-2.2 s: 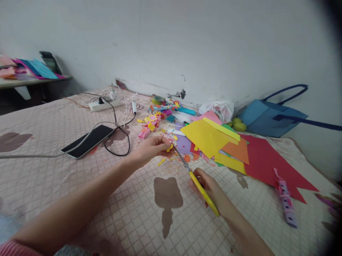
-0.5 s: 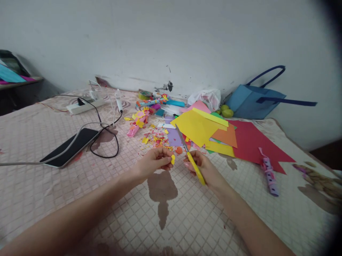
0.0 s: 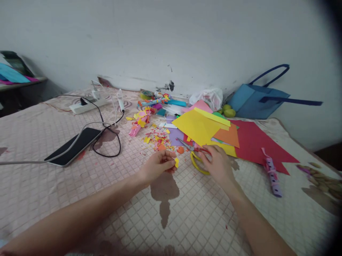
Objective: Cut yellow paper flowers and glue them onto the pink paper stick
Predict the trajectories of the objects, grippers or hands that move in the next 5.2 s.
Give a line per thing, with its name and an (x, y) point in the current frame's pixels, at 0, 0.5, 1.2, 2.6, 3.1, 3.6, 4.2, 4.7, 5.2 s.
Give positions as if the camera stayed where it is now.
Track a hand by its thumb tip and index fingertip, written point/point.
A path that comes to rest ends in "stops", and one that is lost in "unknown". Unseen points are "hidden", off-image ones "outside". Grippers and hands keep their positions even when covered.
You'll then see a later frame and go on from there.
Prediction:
left hand: (179, 163)/(175, 158) (180, 166)/(177, 160) (183, 172)/(177, 164) (180, 163)/(176, 160) (182, 165)/(176, 165) (178, 164)/(175, 165) (178, 164)/(172, 164) (165, 150)/(163, 150) (144, 139)/(144, 141)
right hand: (199, 153)/(198, 150) (182, 163)/(181, 166) (179, 161)/(183, 168) (182, 159)/(182, 166) (180, 162)/(183, 166) (179, 161)/(181, 167) (176, 162)/(178, 167) (177, 164)/(179, 167) (177, 161)/(180, 164)

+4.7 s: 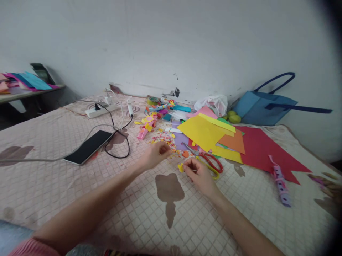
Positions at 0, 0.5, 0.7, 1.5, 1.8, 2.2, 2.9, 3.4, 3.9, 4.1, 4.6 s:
small yellow paper cutout: (181, 168) (182, 165) (182, 165) (179, 164) (179, 165) (178, 164) (180, 163) (180, 165) (180, 162) (180, 162) (176, 161)
left hand: (171, 153)/(169, 153) (152, 143)/(151, 144) (159, 143)/(157, 144) (176, 164)/(175, 165) (175, 160)/(174, 160) (179, 160)/(176, 163) (178, 166)/(181, 159) (182, 165)/(179, 161) (182, 165)/(177, 165) (181, 164)/(177, 165) (178, 157)/(173, 158)
right hand: (183, 166)/(185, 170) (183, 164)/(186, 167) (184, 163)/(186, 167) (182, 163)/(183, 166) (182, 164)/(184, 167) (183, 160)/(183, 166) (182, 167)/(184, 169) (183, 161)/(183, 169) (182, 163)/(183, 168) (184, 162)/(185, 167) (200, 162)/(208, 160)

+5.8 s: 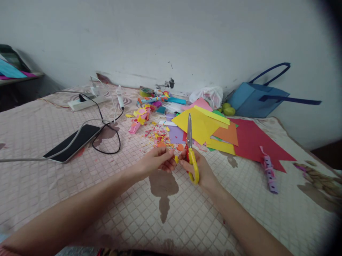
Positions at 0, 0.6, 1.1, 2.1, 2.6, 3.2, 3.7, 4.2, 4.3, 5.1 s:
scissors with yellow and red handles: (191, 151) (192, 152) (190, 153) (185, 164) stops
small yellow paper cutout: (176, 159) (175, 158) (172, 154) (165, 142) stops
left hand: (176, 154)/(174, 161) (178, 158)/(174, 156) (174, 153)/(171, 150) (165, 142)/(163, 132) (165, 142)/(162, 132) (165, 140)/(161, 132) (165, 140)/(162, 132) (166, 142)/(163, 134) stops
right hand: (177, 162)/(182, 157) (179, 158)/(184, 157) (182, 157)/(184, 161) (180, 173)/(189, 175) (181, 169)/(189, 174) (180, 172)/(188, 173) (180, 172)/(188, 173) (177, 171)/(188, 173) (177, 171)/(188, 173) (180, 168)/(189, 174)

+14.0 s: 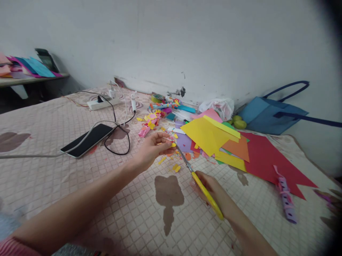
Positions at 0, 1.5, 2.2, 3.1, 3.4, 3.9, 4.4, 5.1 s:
scissors with yellow and red handles: (193, 174) (203, 164) (209, 161) stops
small yellow paper cutout: (174, 145) (179, 156) (188, 170) (189, 170) (189, 172) (187, 171) (172, 150) (178, 158)
left hand: (173, 144)/(169, 137) (180, 154)/(175, 148) (186, 167)/(184, 160) (190, 175)/(186, 167) (190, 172)/(186, 166) (190, 166)/(185, 166) (174, 150)/(171, 149) (176, 160)/(173, 160)
right hand: (185, 184)/(196, 188) (204, 168)/(207, 163) (192, 168)/(192, 173) (190, 169)/(191, 173) (191, 168)/(192, 173) (190, 168)/(191, 174) (188, 166)/(187, 168) (182, 160)/(184, 162)

